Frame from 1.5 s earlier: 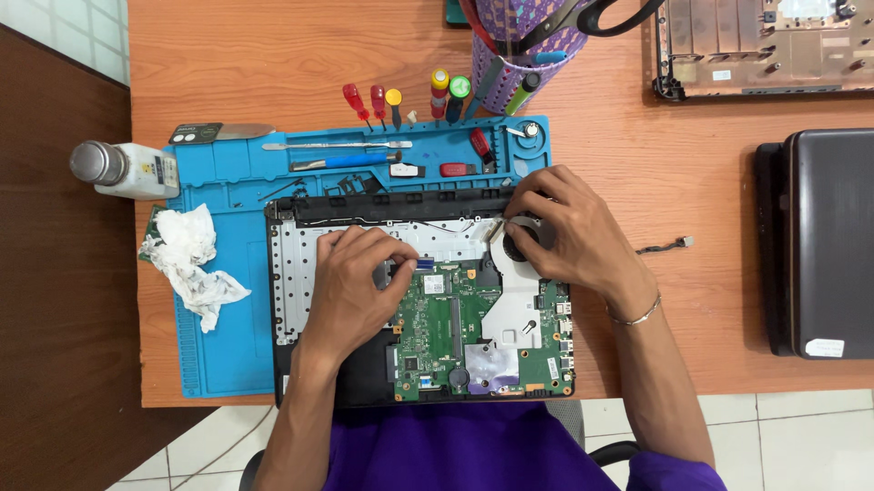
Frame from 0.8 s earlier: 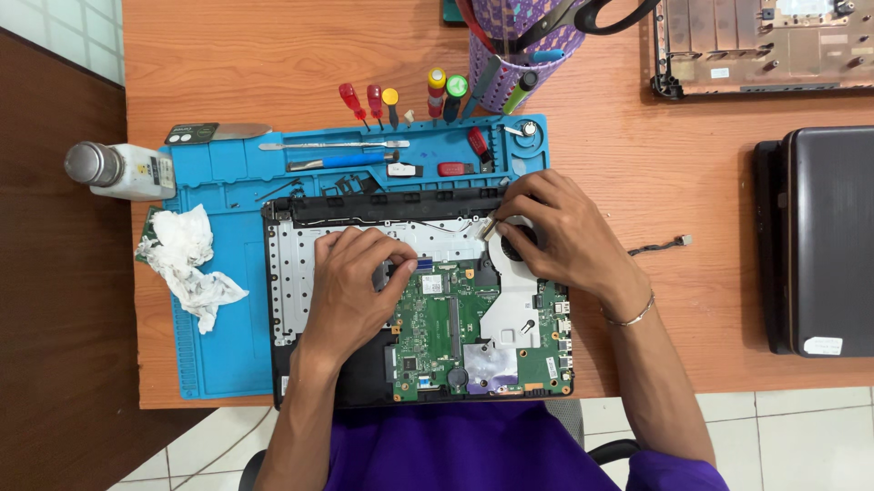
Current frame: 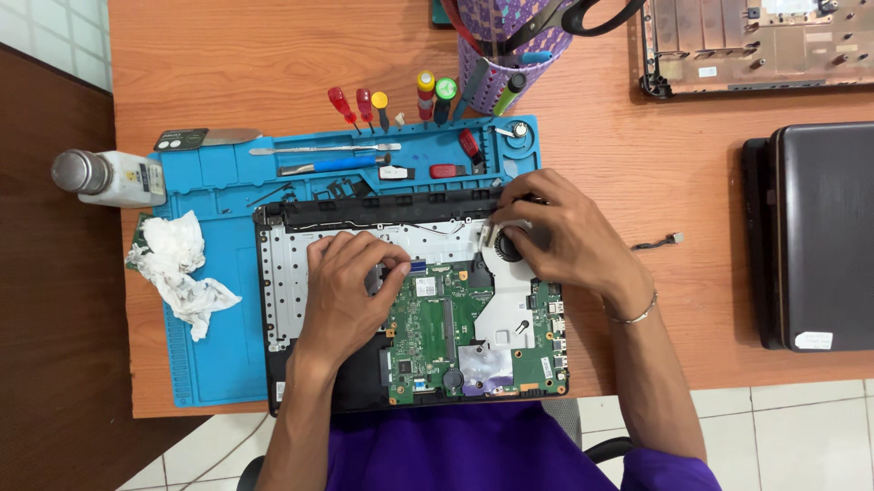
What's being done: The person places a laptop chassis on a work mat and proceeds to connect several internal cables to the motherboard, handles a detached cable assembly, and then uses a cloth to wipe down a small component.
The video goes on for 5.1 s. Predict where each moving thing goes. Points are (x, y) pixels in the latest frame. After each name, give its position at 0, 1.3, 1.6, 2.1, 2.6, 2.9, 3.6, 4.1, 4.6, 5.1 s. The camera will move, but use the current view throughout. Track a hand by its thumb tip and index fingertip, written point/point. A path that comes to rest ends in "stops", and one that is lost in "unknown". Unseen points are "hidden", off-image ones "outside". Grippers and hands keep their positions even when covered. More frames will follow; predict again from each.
thin display cable with metal connector: (490, 235) (481, 178) (477, 172) stops
right hand: (510, 236)/(498, 222) (521, 193)/(525, 184) (517, 190)/(520, 183) (458, 250)/(458, 238) (442, 273)/(433, 257) (445, 278)/(428, 262) (448, 278)/(431, 264) (448, 277)/(428, 264) (457, 283)/(421, 263) (453, 278)/(417, 260)

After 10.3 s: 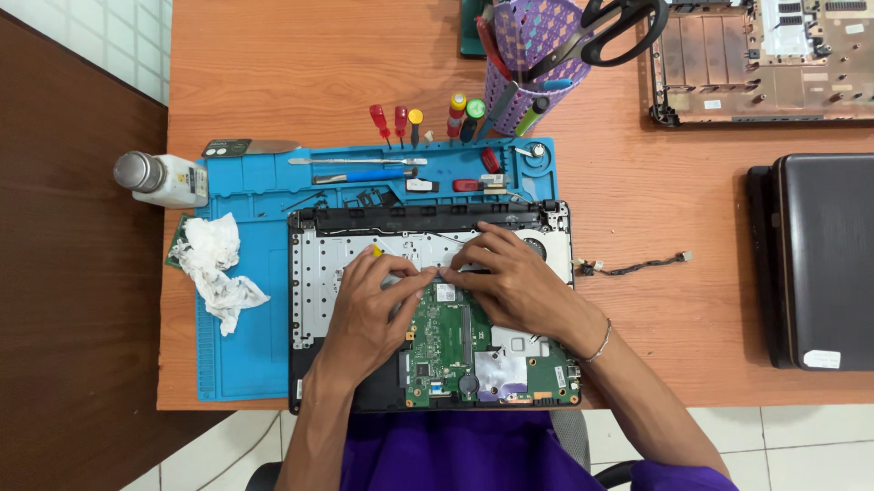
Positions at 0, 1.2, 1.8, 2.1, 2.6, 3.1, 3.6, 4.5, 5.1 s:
crumpled white tissue: (214, 270) (214, 270) (214, 270) (222, 261) (220, 262) (225, 275) (260, 271) (254, 294) (249, 234)
blue-tipped ribbon cable: (438, 276) (421, 282) (421, 282) (421, 282) (421, 282) (421, 282) (421, 282) (421, 282) hidden
left hand: (418, 293)/(434, 274) (381, 320)/(382, 314) (271, 296)/(235, 274) (246, 293)/(230, 266) (218, 292)/(201, 269) (242, 275)/(228, 260) (263, 299)/(234, 258) (260, 305)/(233, 270) (244, 259)/(216, 210)
right hand: (478, 293)/(443, 275) (521, 290)/(531, 283) (449, 297)/(445, 275) (347, 276)/(338, 250) (279, 263)/(268, 248) (242, 283)/(218, 245) (268, 271)/(258, 269) (265, 282)/(262, 296) (255, 215)/(252, 232)

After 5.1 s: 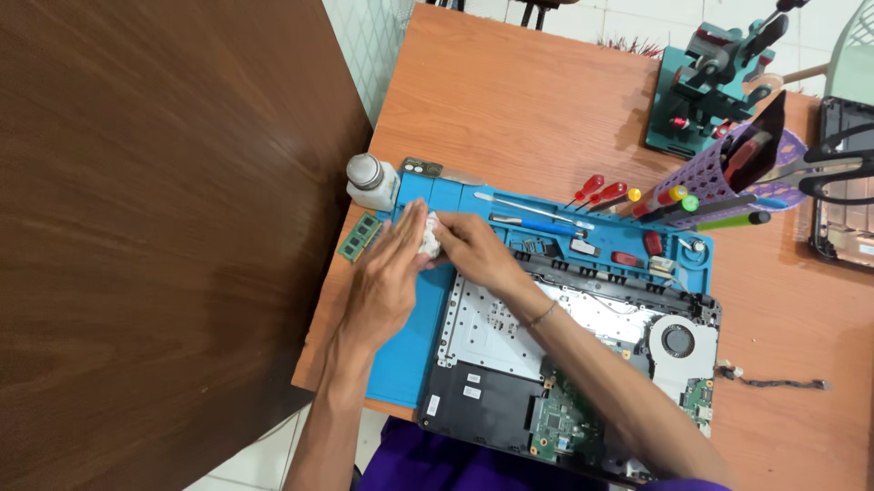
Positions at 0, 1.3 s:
crumpled white tissue: (430, 236) (479, 147)
left hand: (419, 256)/(420, 207) (379, 237)/(376, 210)
right hand: (430, 220)/(414, 233) (483, 173)/(479, 124)

